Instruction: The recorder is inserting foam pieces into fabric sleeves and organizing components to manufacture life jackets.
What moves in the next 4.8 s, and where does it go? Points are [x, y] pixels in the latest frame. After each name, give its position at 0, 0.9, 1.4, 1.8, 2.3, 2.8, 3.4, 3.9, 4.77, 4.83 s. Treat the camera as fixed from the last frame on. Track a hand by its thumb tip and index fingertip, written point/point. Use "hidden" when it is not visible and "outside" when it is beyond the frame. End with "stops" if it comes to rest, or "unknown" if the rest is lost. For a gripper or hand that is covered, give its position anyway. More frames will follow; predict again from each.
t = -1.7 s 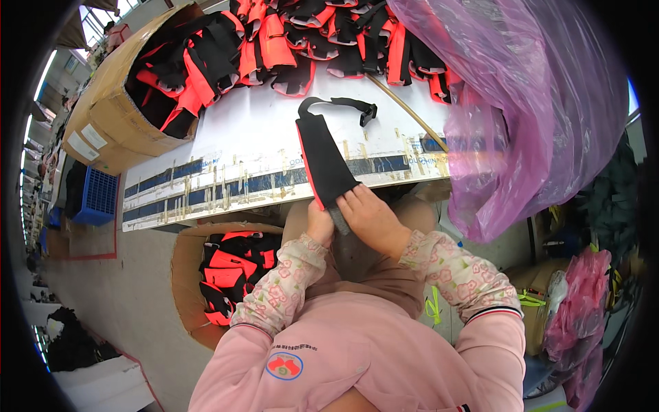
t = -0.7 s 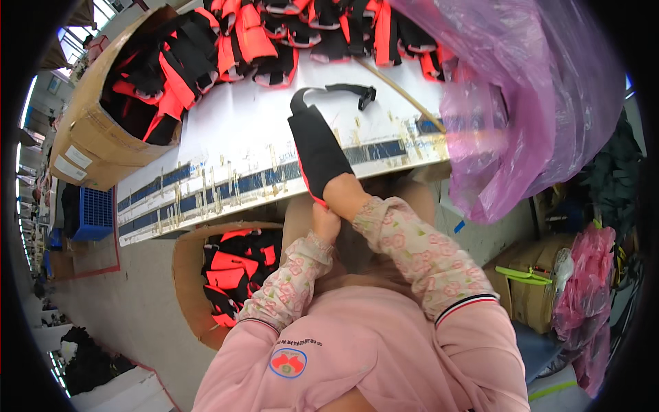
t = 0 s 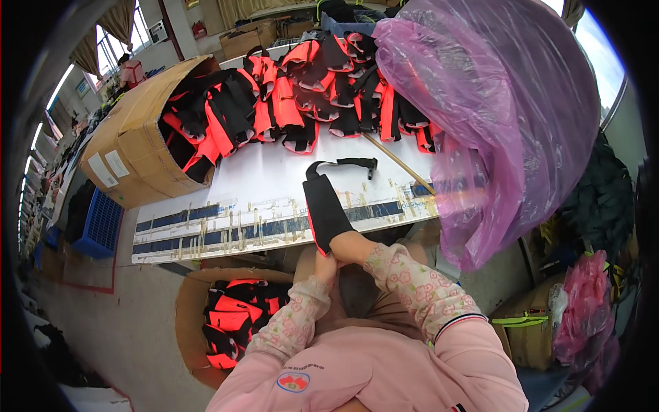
black and neon-red fabric sleeve with strap: [326, 211] [327, 213] [339, 210] [338, 205] [338, 204] [334, 214] [330, 206] [332, 209] [331, 223] [333, 222]
left hand: [339, 244]/[340, 236] [334, 250]/[334, 241] [344, 242]/[349, 236] [346, 241]/[351, 236] [351, 245]/[354, 243] [335, 249]/[337, 243] [337, 242]/[338, 240] [332, 245]/[336, 243] [338, 249]/[343, 253] [338, 250]/[343, 253]
right hand: [337, 256]/[338, 256] [335, 257]/[336, 258] [348, 248]/[343, 244] [349, 241]/[346, 237] [350, 249]/[355, 253] [327, 254]/[330, 253] [349, 238]/[343, 221] [345, 246]/[340, 241] [309, 199]/[319, 173] [310, 202]/[320, 176]

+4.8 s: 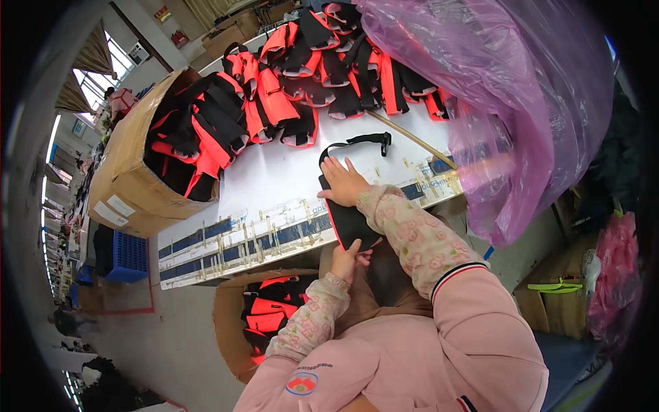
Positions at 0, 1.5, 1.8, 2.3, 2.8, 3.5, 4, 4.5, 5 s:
black and neon-red fabric sleeve with strap: [348, 213] [355, 231] [317, 233] [282, 215] [299, 217] [325, 221] [255, 253] hidden hidden
wooden stick: [414, 138] [414, 138] [403, 136] [389, 186] [393, 230] [385, 250] [364, 221] [379, 149] [374, 151]
left hand: [359, 241]/[365, 244] [324, 212]/[327, 203] [288, 207]/[291, 200] [241, 204]/[246, 196] unknown
right hand: [321, 197]/[326, 166] [386, 260]/[383, 248] [439, 164]/[442, 159] [447, 205]/[448, 212] [447, 241]/[448, 247] [391, 251]/[392, 256] [415, 214]/[418, 214] [425, 153]/[425, 148] [414, 156]/[416, 145]

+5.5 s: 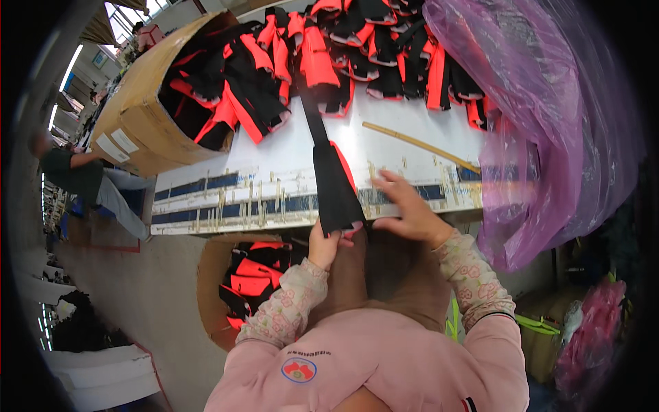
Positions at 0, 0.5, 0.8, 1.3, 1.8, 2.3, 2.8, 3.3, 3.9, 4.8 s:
black and neon-red fabric sleeve with strap: [337, 187] [344, 196] [344, 196] [347, 196] [348, 195] [343, 196] [353, 194] [357, 192] [361, 194] [352, 196]
wooden stick: [422, 145] [422, 145] [422, 145] [422, 145] [422, 145] [422, 145] [422, 145] [410, 143] [415, 267] [373, 248]
left hand: [340, 229]/[341, 214] [335, 231]/[346, 226] [336, 228]/[349, 224] [348, 225]/[349, 219] [353, 226]/[357, 219] [354, 222]/[357, 216] [358, 223]/[366, 220] [365, 220]/[369, 217] [372, 223]/[380, 221] [381, 233]/[383, 228]
right hand: [384, 221]/[381, 183] [371, 233]/[355, 216] [363, 230]/[353, 219] [371, 229]/[364, 216] [371, 230]/[363, 216] [331, 208]/[339, 173] [378, 170]/[376, 149] [460, 174]/[458, 166] [449, 302]/[444, 306] [386, 252]/[384, 265]

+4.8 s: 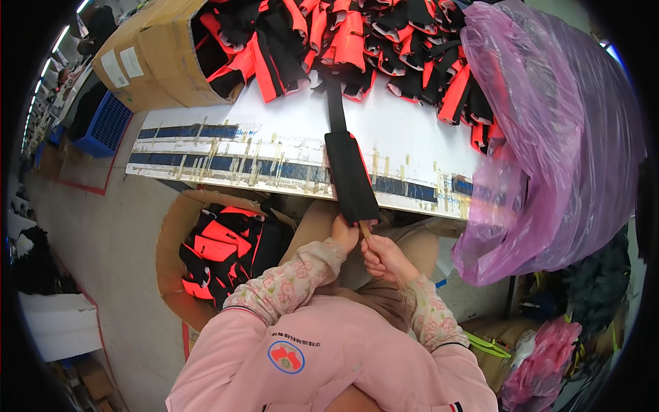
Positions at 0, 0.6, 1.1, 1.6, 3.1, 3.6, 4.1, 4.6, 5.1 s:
black and neon-red fabric sleeve with strap: [351, 176] [367, 182] [360, 172] [352, 159] [361, 161] [361, 162] [362, 157] [360, 163] [369, 163]
wooden stick: [366, 231] [378, 234] [376, 240] [460, 173] [462, 168] stops
gray foam piece: hidden hidden hidden hidden [425, 228] [373, 240] [375, 225] [366, 221] [354, 219]
left hand: [368, 220]/[371, 216] [363, 216]/[369, 213] [361, 212]/[365, 207] [346, 194]/[351, 191] [358, 194]/[364, 193] [359, 197]/[369, 198] [360, 190]/[375, 192] [358, 195]/[369, 196] [352, 201]/[361, 200]
right hand: [373, 239]/[369, 251] [374, 246]/[367, 255] [377, 264]/[370, 273] [482, 206]/[483, 205] [421, 242]/[436, 220] [391, 210]/[388, 200] [377, 266]/[367, 239] [378, 224]/[373, 202] [370, 230]/[365, 210]

